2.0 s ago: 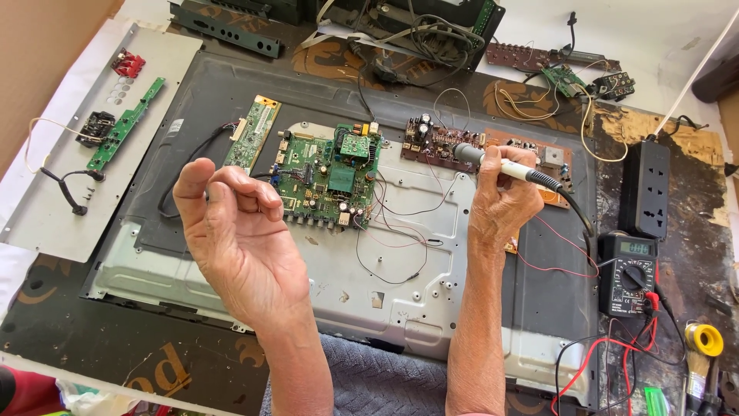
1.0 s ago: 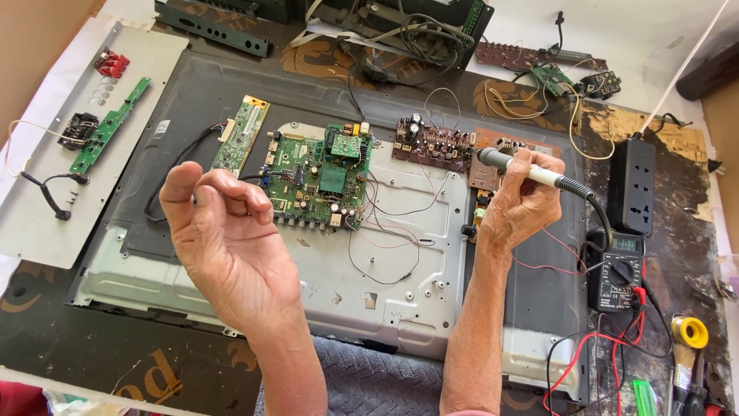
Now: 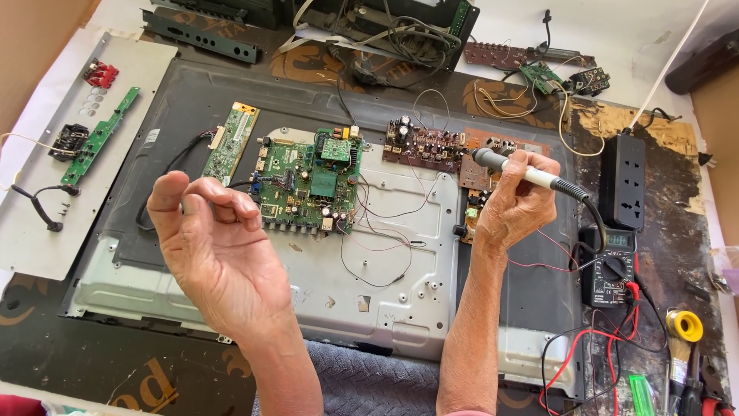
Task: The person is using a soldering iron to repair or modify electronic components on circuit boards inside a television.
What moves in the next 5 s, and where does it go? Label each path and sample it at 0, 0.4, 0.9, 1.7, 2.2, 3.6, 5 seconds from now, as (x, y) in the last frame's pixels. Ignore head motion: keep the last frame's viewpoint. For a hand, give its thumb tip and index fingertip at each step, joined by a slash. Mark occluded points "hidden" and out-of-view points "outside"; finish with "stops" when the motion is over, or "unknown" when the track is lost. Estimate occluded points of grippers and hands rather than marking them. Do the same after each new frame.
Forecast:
white and grey soldering iron: (513, 168) (507, 166) (501, 166) (496, 167) (496, 168) (497, 166) (522, 169)
right hand: (524, 155)/(518, 164) (518, 152)/(511, 165) (508, 152)/(502, 163) (495, 151)/(489, 162) (497, 151)/(493, 163) (503, 151)/(496, 164) (535, 157)/(525, 166)

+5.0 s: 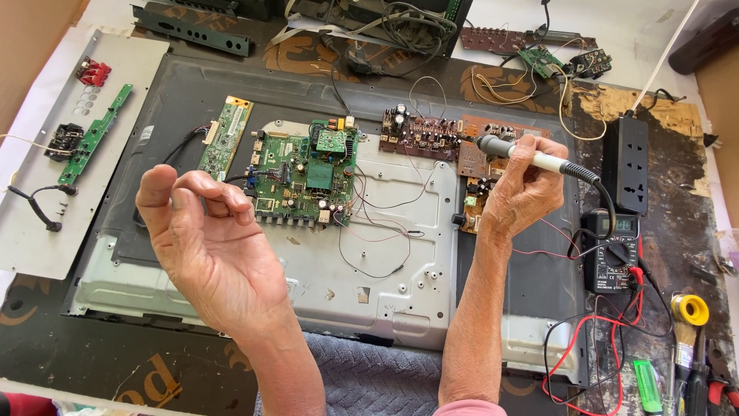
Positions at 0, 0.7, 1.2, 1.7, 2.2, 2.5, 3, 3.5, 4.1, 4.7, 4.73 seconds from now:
white and grey soldering iron: (520, 153) (521, 152) (524, 154) (525, 156) (531, 155) (529, 156) (529, 155) (534, 156) stops
right hand: (533, 140)/(523, 150) (534, 141)/(524, 149) (536, 141)/(527, 151) (539, 141)/(529, 150) (548, 143)/(535, 156) (547, 142)/(534, 154) (545, 140)/(533, 153) (552, 144)/(540, 154) stops

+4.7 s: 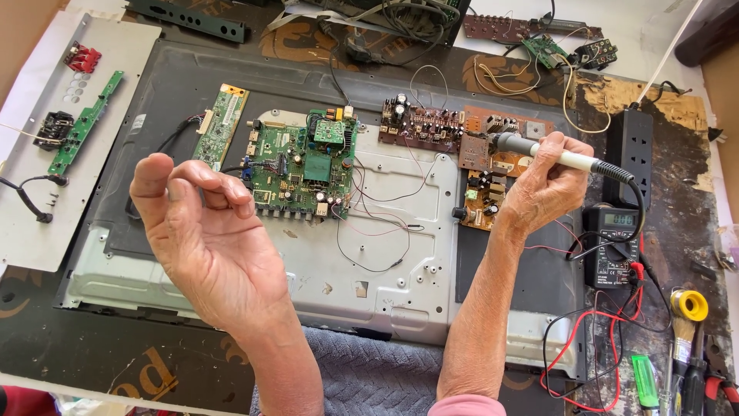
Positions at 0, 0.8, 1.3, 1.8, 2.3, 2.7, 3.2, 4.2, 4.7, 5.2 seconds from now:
white and grey soldering iron: (540, 150) (539, 150) (531, 148) (515, 150) (532, 146) (531, 148) (521, 146) (523, 151) (525, 154) (533, 154)
left hand: (178, 187)/(164, 165) (172, 186)/(160, 165) (174, 187)/(159, 165) (172, 187)/(163, 166) (173, 189)/(162, 164) (174, 190)/(159, 166) (177, 187)/(162, 165) (170, 192)/(158, 168) (168, 190)/(158, 170) (160, 191)/(153, 171)
right hand: (561, 138)/(549, 145) (558, 136)/(546, 146) (549, 133)/(538, 143) (517, 131)/(512, 144) (549, 133)/(536, 143) (549, 133)/(537, 143) (537, 131)/(525, 139) (539, 134)/(528, 143) (541, 136)/(528, 150) (560, 139)/(542, 150)

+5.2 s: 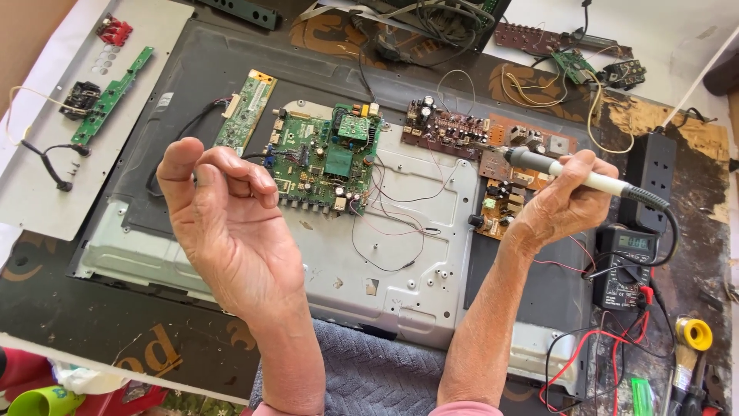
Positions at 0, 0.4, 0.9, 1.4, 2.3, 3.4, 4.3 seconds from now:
white and grey soldering iron: (559, 169) (555, 167) outside (718, 157) (666, 201) stops
left hand: (203, 172)/(196, 151) (219, 169)/(203, 146) (214, 173)/(196, 151) (224, 176)/(217, 162) (240, 180)/(249, 181) (231, 204)/(241, 188) (181, 170)/(171, 145)
right hand: (592, 157)/(570, 166) (615, 158)/(576, 167) outside unknown

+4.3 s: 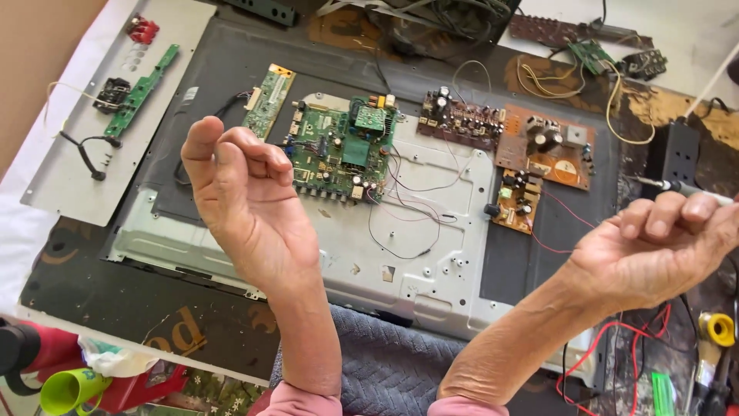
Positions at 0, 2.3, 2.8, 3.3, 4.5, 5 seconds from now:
left hand: (226, 151)/(216, 128) (547, 297)/(578, 281) (553, 318)/(581, 287) (555, 321)/(587, 287) (553, 318)/(585, 290) (543, 305)/(569, 271)

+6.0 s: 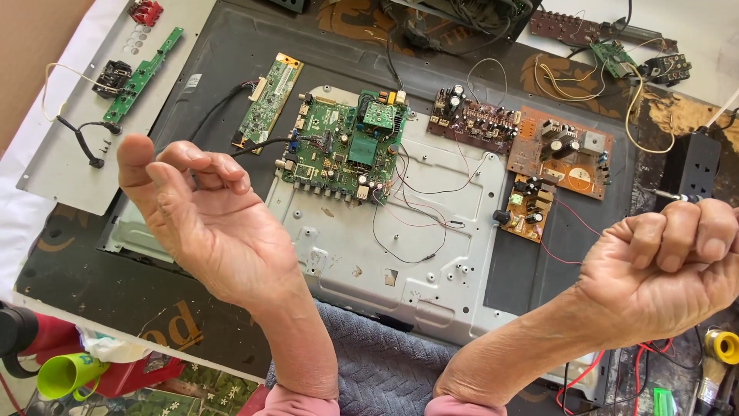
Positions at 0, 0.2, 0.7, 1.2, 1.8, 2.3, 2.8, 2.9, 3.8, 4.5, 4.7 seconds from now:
left hand: (159, 172)/(142, 141) (166, 166)/(152, 139) (178, 162)/(165, 136) (181, 162)/(169, 137) (183, 160)/(172, 137) (187, 160)/(176, 136) (187, 161)/(176, 137) (188, 160)/(178, 138) (193, 156)/(183, 132) stops
right hand: (725, 229)/(709, 257) (732, 227)/(725, 237) outside (732, 219)/(731, 220) (704, 221)/(695, 247) (702, 221)/(694, 246) (699, 222)/(691, 244) (699, 221)/(691, 244) (697, 217)/(688, 242) (708, 206)/(700, 228) (703, 201)/(691, 223)

